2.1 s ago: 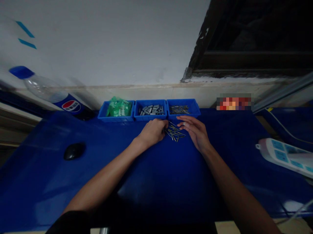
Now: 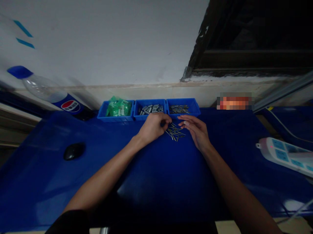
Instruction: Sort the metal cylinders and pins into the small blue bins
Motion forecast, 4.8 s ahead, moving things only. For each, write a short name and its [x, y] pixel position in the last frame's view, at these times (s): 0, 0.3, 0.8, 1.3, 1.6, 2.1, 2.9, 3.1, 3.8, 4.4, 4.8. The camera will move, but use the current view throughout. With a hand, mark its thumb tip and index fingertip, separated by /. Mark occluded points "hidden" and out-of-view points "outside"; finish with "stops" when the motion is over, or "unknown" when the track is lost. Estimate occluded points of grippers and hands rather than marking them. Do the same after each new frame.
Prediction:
left hand: [166, 124]/[171, 124] [172, 123]/[175, 121] [172, 125]/[175, 123] [169, 131]/[180, 126] [166, 130]/[172, 129] [163, 125]/[170, 124] [173, 122]/[177, 121] [173, 124]/[177, 124] [163, 128]/[168, 130] [165, 125]/[174, 122] [173, 125]/[178, 116]

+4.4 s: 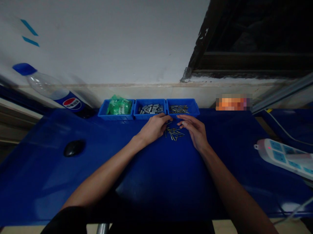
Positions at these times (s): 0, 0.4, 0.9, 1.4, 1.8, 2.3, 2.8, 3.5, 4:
left hand: [165, 124]/[173, 122] [172, 124]/[178, 116] [164, 132]/[166, 125] [161, 129]/[163, 132] [160, 126]/[161, 129] [166, 124]/[170, 125] [169, 124]/[171, 126] [164, 131]/[169, 132] [162, 129]/[170, 125]

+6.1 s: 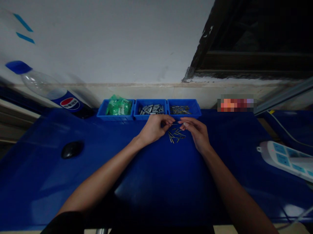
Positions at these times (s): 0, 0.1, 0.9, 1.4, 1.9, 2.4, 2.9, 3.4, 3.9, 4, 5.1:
left hand: [169, 125]/[175, 123] [172, 123]/[175, 121] [172, 133]/[183, 131] [167, 130]/[172, 133] [167, 126]/[175, 124] [173, 126]/[175, 120] [169, 132]/[173, 129] [168, 133]/[172, 136] [170, 128]/[175, 127] [172, 127]/[175, 124] [155, 136]/[167, 134]
right hand: [184, 124]/[181, 119] [181, 125]/[179, 121] [184, 125]/[185, 113] [185, 124]/[184, 116] [187, 122]/[184, 117] [182, 124]/[179, 122] [186, 123]/[184, 118] [187, 123]/[184, 117] [185, 123]/[182, 119] [182, 124]/[179, 122] [186, 123]/[183, 118]

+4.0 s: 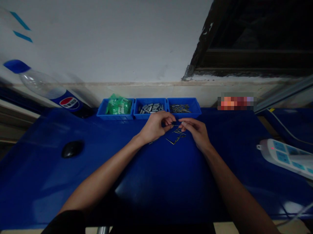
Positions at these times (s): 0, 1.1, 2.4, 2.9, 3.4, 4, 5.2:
thin metal pin: [151, 143] hidden [174, 125] [176, 126] hidden hidden hidden
thin metal pin: [170, 141] [170, 141] [170, 141] [170, 141] [171, 141] [177, 132] hidden
left hand: [172, 126]/[175, 123] [155, 135]/[167, 133] [174, 125]/[174, 125] [173, 127]/[172, 127] [169, 142]/[173, 140] [172, 133]/[174, 132] [179, 143]/[182, 136]
right hand: [182, 123]/[179, 121] [186, 122]/[183, 116] [180, 125]/[178, 122] [181, 126]/[180, 123] [186, 122]/[187, 112] [186, 121]/[185, 115] [184, 123]/[185, 112]

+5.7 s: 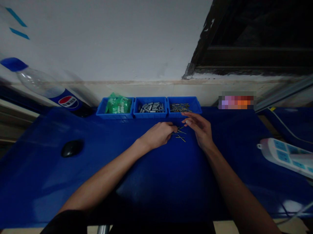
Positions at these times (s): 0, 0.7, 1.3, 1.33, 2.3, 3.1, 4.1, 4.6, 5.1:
left hand: [169, 133]/[176, 136] [175, 122]/[177, 118] [175, 120]/[175, 116] [175, 120]/[175, 116] [174, 132]/[178, 134] [171, 125]/[173, 127] [175, 129]/[179, 128] [171, 131]/[178, 131] [176, 125]/[178, 118]
right hand: [186, 122]/[185, 114] [184, 123]/[182, 116] [184, 123]/[181, 121] [185, 123]/[181, 121] [192, 119]/[191, 111] [190, 119]/[188, 114] [186, 122]/[186, 112] [187, 121]/[186, 114] [186, 121]/[183, 117]

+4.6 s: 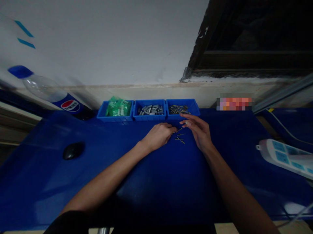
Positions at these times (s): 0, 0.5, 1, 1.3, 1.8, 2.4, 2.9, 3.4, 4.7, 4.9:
thin metal pin: hidden hidden hidden hidden hidden hidden hidden [173, 133] [186, 113] [186, 113]
left hand: [170, 132]/[177, 133] [174, 127]/[176, 120] [176, 128]/[177, 119] [176, 130]/[174, 128] [175, 137]/[180, 138] [175, 130]/[176, 131] [175, 124]/[175, 126] [172, 125]/[173, 124] [181, 144]/[187, 140] [177, 140]/[181, 139]
right hand: [185, 123]/[184, 116] [184, 122]/[182, 119] [182, 124]/[178, 123] [185, 122]/[183, 117] [189, 120]/[188, 114] [189, 120]/[187, 115] [183, 124]/[181, 121] [186, 122]/[184, 117] [193, 118]/[190, 116] [193, 118]/[190, 116]

